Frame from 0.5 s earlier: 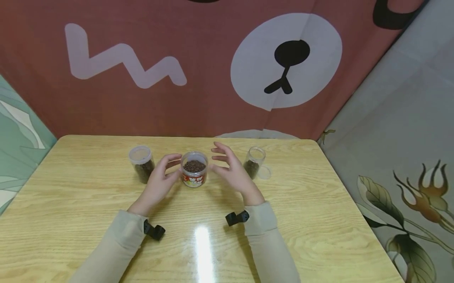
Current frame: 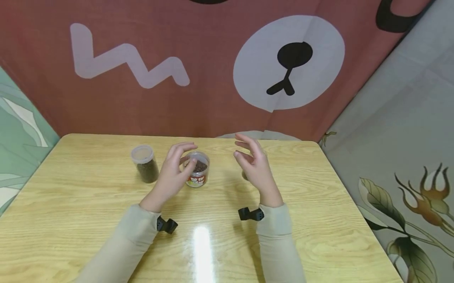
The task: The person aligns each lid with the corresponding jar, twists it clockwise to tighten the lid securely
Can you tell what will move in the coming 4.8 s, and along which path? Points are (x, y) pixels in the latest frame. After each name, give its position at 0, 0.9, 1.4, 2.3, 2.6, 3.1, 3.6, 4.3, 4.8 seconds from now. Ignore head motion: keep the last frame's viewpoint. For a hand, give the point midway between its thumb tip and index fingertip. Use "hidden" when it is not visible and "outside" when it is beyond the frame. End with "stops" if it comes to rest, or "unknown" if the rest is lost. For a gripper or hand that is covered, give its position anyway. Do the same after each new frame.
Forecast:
slim clear jar with dark contents: (255, 164) (255, 164) (255, 164) (255, 164) (255, 164) (255, 164) (254, 166) (251, 173) (249, 177)
translucent round plastic lid: (266, 173) (266, 173) (266, 173) (265, 173) (265, 172) (268, 170) (272, 163) (274, 155) (272, 156)
left hand: (197, 153) (242, 157) (247, 159) (254, 159) (254, 158) (255, 159) (254, 161) (251, 167) (249, 171)
right hand: (237, 143) (279, 148) (268, 164) (263, 169) (262, 170) (266, 165) (273, 158) (275, 151) (275, 154)

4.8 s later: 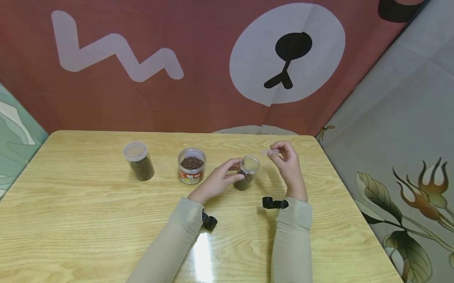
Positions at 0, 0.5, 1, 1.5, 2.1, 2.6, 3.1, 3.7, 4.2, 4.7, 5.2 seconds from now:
translucent round plastic lid: (270, 152) (262, 151) (255, 162) (251, 166) (248, 168) stops
right hand: (273, 150) (268, 156) (262, 165) (257, 169) (253, 172) (253, 171) (251, 167) (250, 168) (250, 169) (251, 170) (252, 164)

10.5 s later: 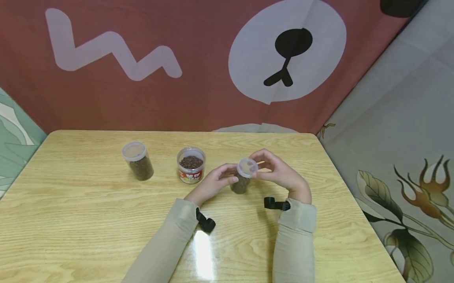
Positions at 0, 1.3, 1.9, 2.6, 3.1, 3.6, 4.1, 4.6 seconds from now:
slim clear jar with dark contents: hidden (243, 177) (243, 177) (243, 176) (244, 171) (244, 166) stops
translucent round plastic lid: (248, 167) (247, 167) (247, 166) (247, 166) (248, 162) (249, 157) stops
right hand: (253, 167) (252, 167) (251, 168) (251, 167) (252, 161) (253, 156) stops

